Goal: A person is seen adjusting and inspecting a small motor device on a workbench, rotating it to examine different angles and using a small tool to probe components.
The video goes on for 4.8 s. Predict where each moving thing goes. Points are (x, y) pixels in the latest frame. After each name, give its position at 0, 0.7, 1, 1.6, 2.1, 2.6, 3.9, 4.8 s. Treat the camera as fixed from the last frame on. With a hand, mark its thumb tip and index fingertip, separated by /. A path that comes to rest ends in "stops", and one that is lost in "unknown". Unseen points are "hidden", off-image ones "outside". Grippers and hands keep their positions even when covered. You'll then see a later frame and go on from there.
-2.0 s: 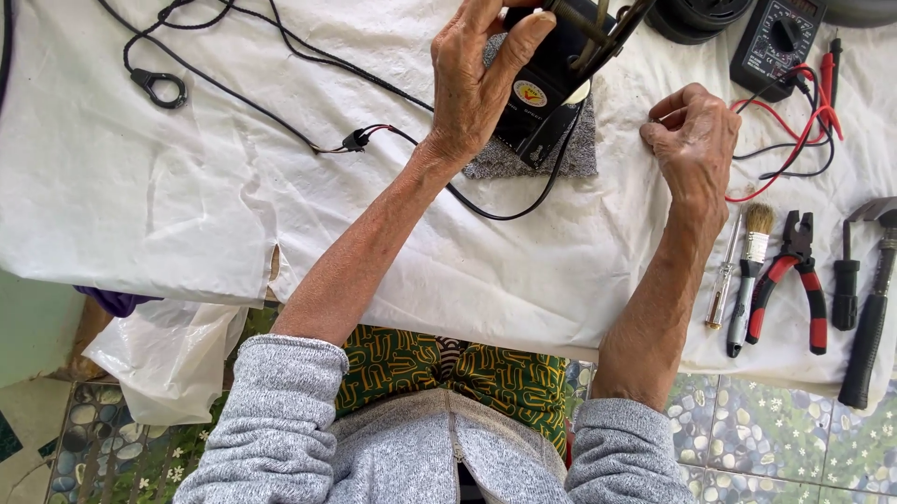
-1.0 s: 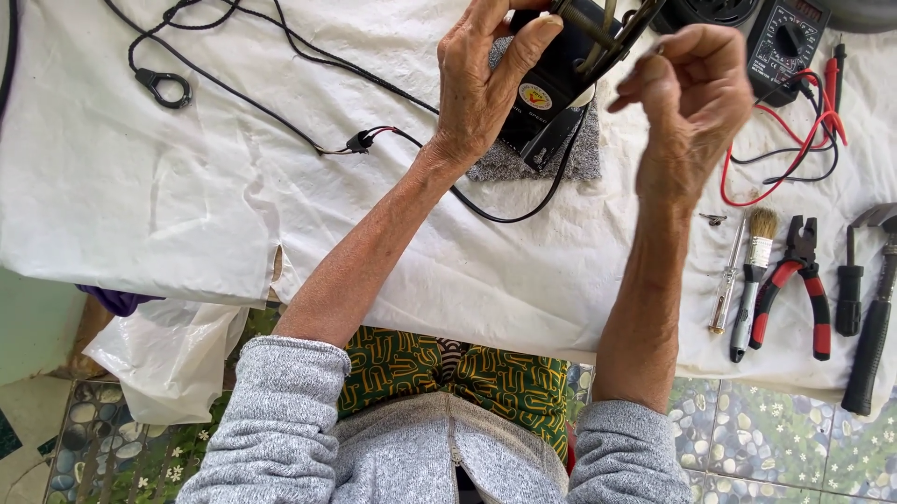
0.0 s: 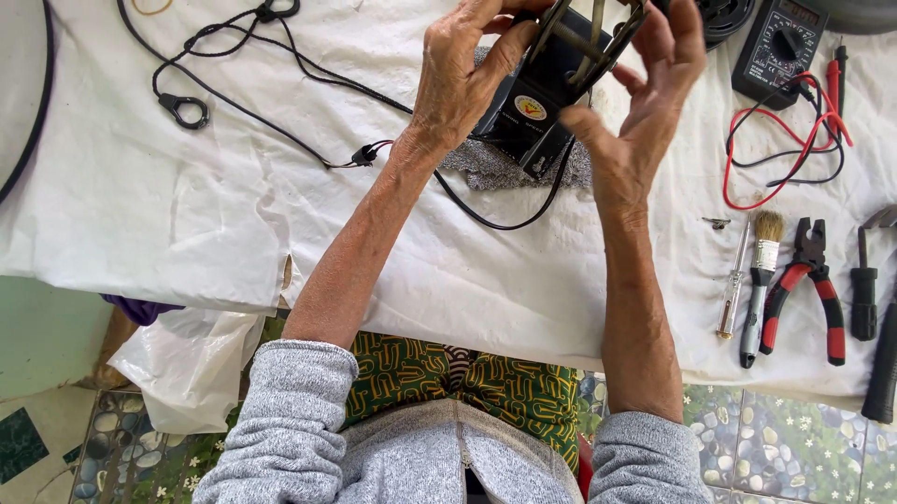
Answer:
long steel bolt: (575, 39) (575, 35) (568, 44) (580, 54) (569, 56) (567, 52) outside hidden
left hand: (535, 24)/outside (536, 17)/outside (543, 27)/outside (547, 45)/(542, 34) (535, 30)/(525, 39) (535, 45)/(538, 31) outside outside
right hand: (568, 113)/(683, 11) (547, 99)/(654, 8) (543, 102)/outside (551, 110)/outside (548, 109)/outside (547, 106)/outside (550, 112)/(634, 0) (672, 79)/(666, 12)

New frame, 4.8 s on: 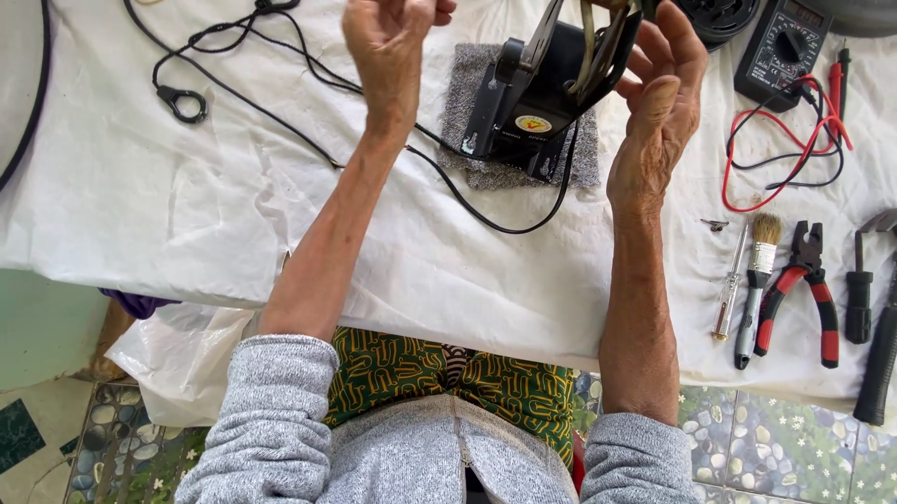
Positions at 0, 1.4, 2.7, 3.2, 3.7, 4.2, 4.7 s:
black motor device with metal bracket: (549, 92) (549, 92) (542, 97) (535, 100) (537, 97) (535, 102) (535, 106)
small steel nut: (661, 140) (661, 140) (661, 140) (661, 140) (661, 140) (661, 140) (672, 122)
left hand: outside (525, 78)/(543, 15) (529, 119)/(542, 36) (471, 83)/(539, 36) (476, 42)/(523, 26) (479, 49)/(512, 52) (479, 50)/(505, 53)
right hand: (673, 84)/(668, 15) (634, 86)/(640, 78) (541, 138)/(620, 36) (620, 80)/(623, 44) (661, 83)/(658, 68) (674, 117)/(676, 123) (666, 129)/(671, 115)

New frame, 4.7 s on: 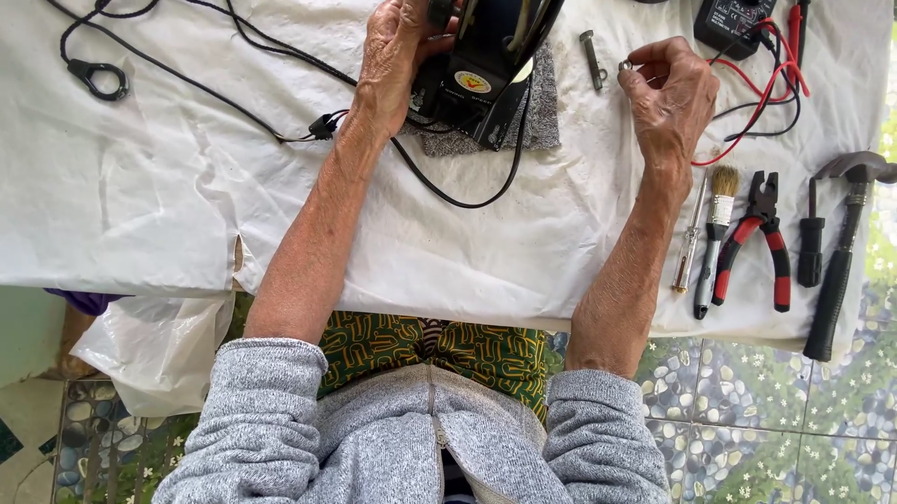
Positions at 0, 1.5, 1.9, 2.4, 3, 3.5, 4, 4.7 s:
black motor device with metal bracket: (488, 56) (486, 48) (486, 49) (486, 48) (487, 48) (486, 49) (488, 47) (498, 38)
right hand: (627, 77)/(632, 61) (605, 75)/(603, 62) (606, 76)/(602, 62) (606, 77)/(602, 63) (605, 75)/(604, 63) (605, 76)/(603, 62) (607, 71)/(602, 59) (610, 70)/(607, 57)

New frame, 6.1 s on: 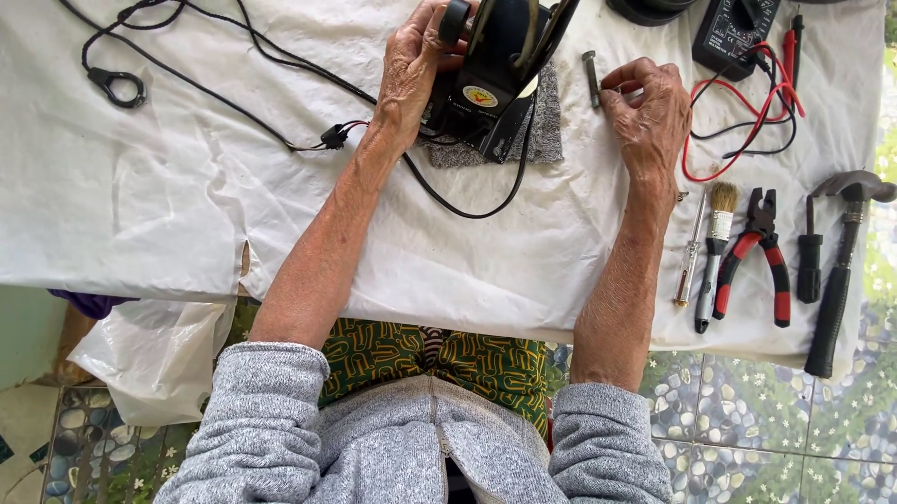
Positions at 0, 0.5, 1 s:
left hand: (444, 15)/(473, 12) outside (244, 75)/(270, 57)

